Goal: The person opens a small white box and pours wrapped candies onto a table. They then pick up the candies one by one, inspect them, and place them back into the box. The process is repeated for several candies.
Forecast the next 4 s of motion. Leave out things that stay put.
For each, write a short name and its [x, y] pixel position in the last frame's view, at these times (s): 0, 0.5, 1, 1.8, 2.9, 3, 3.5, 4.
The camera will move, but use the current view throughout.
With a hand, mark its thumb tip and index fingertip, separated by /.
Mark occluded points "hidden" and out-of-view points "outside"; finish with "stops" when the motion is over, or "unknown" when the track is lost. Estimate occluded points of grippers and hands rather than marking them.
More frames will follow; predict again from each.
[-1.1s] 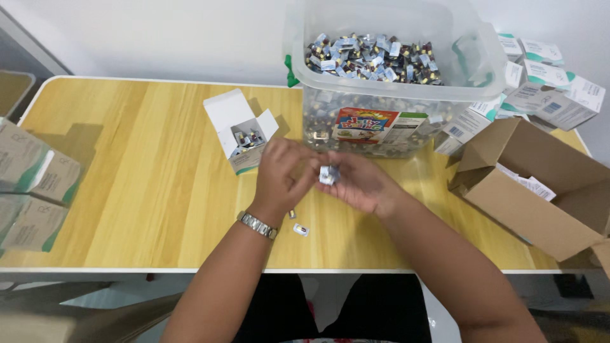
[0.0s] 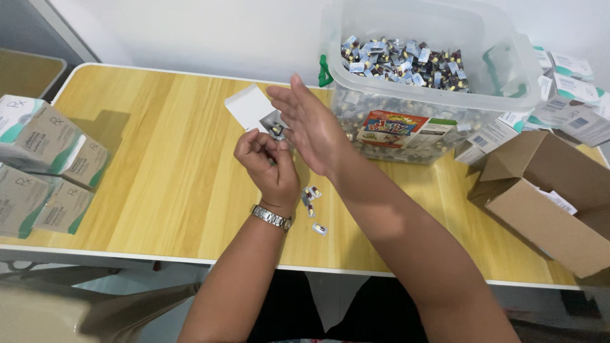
wrapped candy: [319, 230] [319, 230] [314, 220] [299, 215] [304, 195] [305, 195] [306, 190] [313, 189]
wrapped candy: [310, 209] [310, 209] [318, 214] [328, 205] [326, 204] [334, 193] [340, 174] [349, 178]
wrapped candy: [314, 192] [314, 192] [321, 188] [332, 182] [326, 200] [326, 202] [330, 203] [334, 204]
left hand: [282, 144]/[258, 130] [286, 143]/[269, 129] [298, 147]/[281, 132] [322, 167]/[327, 163] [308, 206]/[306, 198] [309, 201]/[309, 195] [309, 194]/[310, 191] [317, 193]/[321, 185]
right hand: [300, 85]/[274, 96] [322, 227]/[307, 186] [322, 229]/[312, 211] [328, 187]/[327, 182] [327, 203]/[334, 194] [326, 211]/[332, 198] [335, 177]/[331, 181] [344, 162]/[336, 169]

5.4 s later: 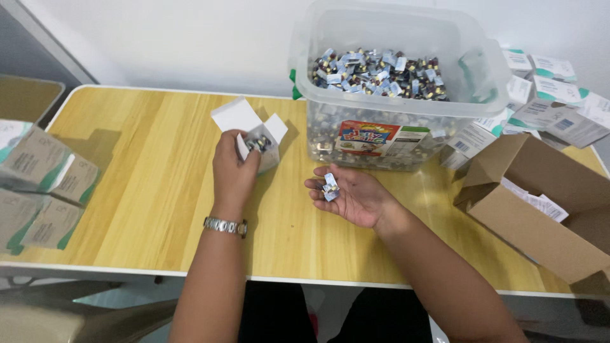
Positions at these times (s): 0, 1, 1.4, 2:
small white box: [258, 145] [320, 199] [321, 191] [330, 198]
left hand: [256, 151]/[244, 135] [313, 229]/[315, 176] [320, 219]/[315, 168] [306, 211]/[319, 168]
right hand: [332, 166]/[317, 173] [320, 213]/[312, 202] [332, 194]/[323, 187] [348, 229]/[334, 171]

